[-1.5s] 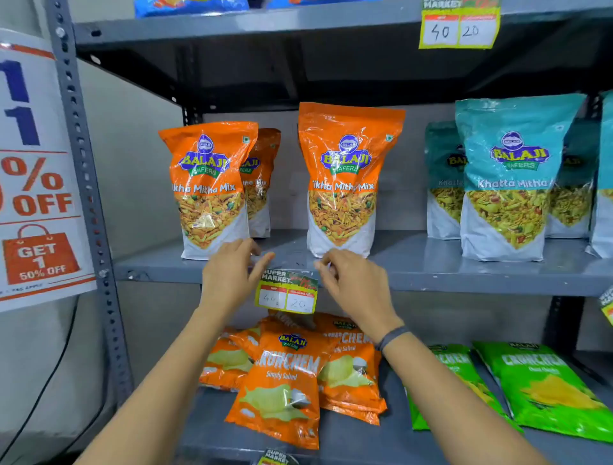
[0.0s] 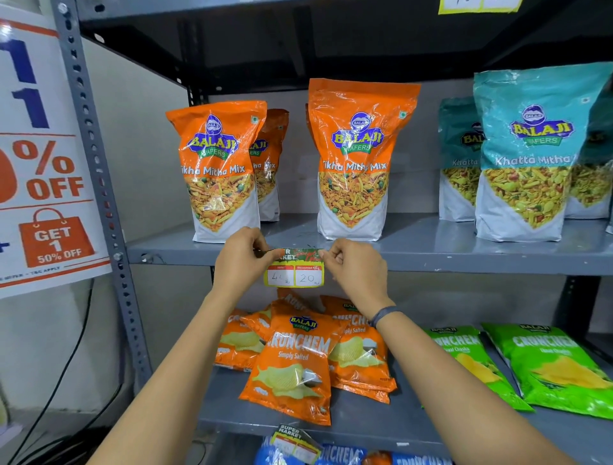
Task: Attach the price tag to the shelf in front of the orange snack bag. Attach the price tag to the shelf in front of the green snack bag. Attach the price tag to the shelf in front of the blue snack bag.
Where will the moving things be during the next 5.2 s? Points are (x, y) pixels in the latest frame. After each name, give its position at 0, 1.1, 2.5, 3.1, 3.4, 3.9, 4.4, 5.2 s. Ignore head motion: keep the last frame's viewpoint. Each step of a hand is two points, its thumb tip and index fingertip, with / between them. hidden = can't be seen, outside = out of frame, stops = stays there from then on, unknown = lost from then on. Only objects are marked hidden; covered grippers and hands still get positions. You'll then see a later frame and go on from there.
left hand: (284, 249)/(265, 254) outside/(608, 296) outside (579, 399)/(556, 410) (564, 455)/(532, 445) (558, 453)/(544, 458) outside (533, 451)/(507, 458)
right hand: (322, 247)/(332, 262) outside outside outside outside outside outside (562, 461)/outside

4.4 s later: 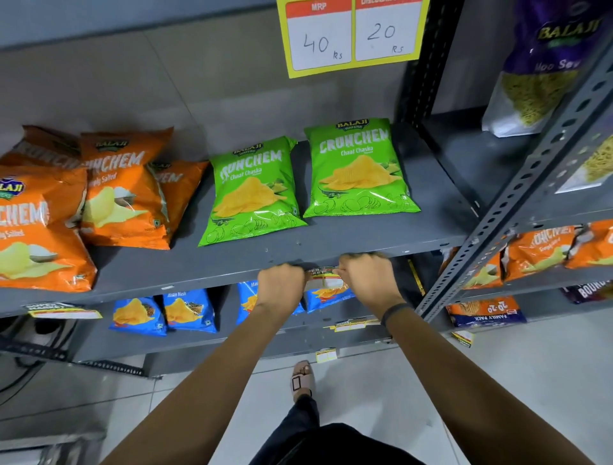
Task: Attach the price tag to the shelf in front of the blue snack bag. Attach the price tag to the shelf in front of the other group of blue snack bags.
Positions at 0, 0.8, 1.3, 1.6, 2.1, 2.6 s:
yellow-bordered price tag: (324, 280) (307, 278) (325, 274) stops
yellow-bordered price tag: (63, 312) (63, 312) (68, 311) (76, 310) (72, 330) (80, 320)
left hand: (285, 282)/(289, 284) (285, 266)/(269, 274) (21, 317)/(9, 334) (31, 308)/(28, 316) (25, 315)/(9, 327) (40, 316)/(39, 320)
right hand: (339, 274)/(351, 270) (307, 269)/(324, 278) (98, 327)/(116, 332) (75, 312)/(100, 322) (80, 316)/(89, 329) (87, 307)/(93, 310)

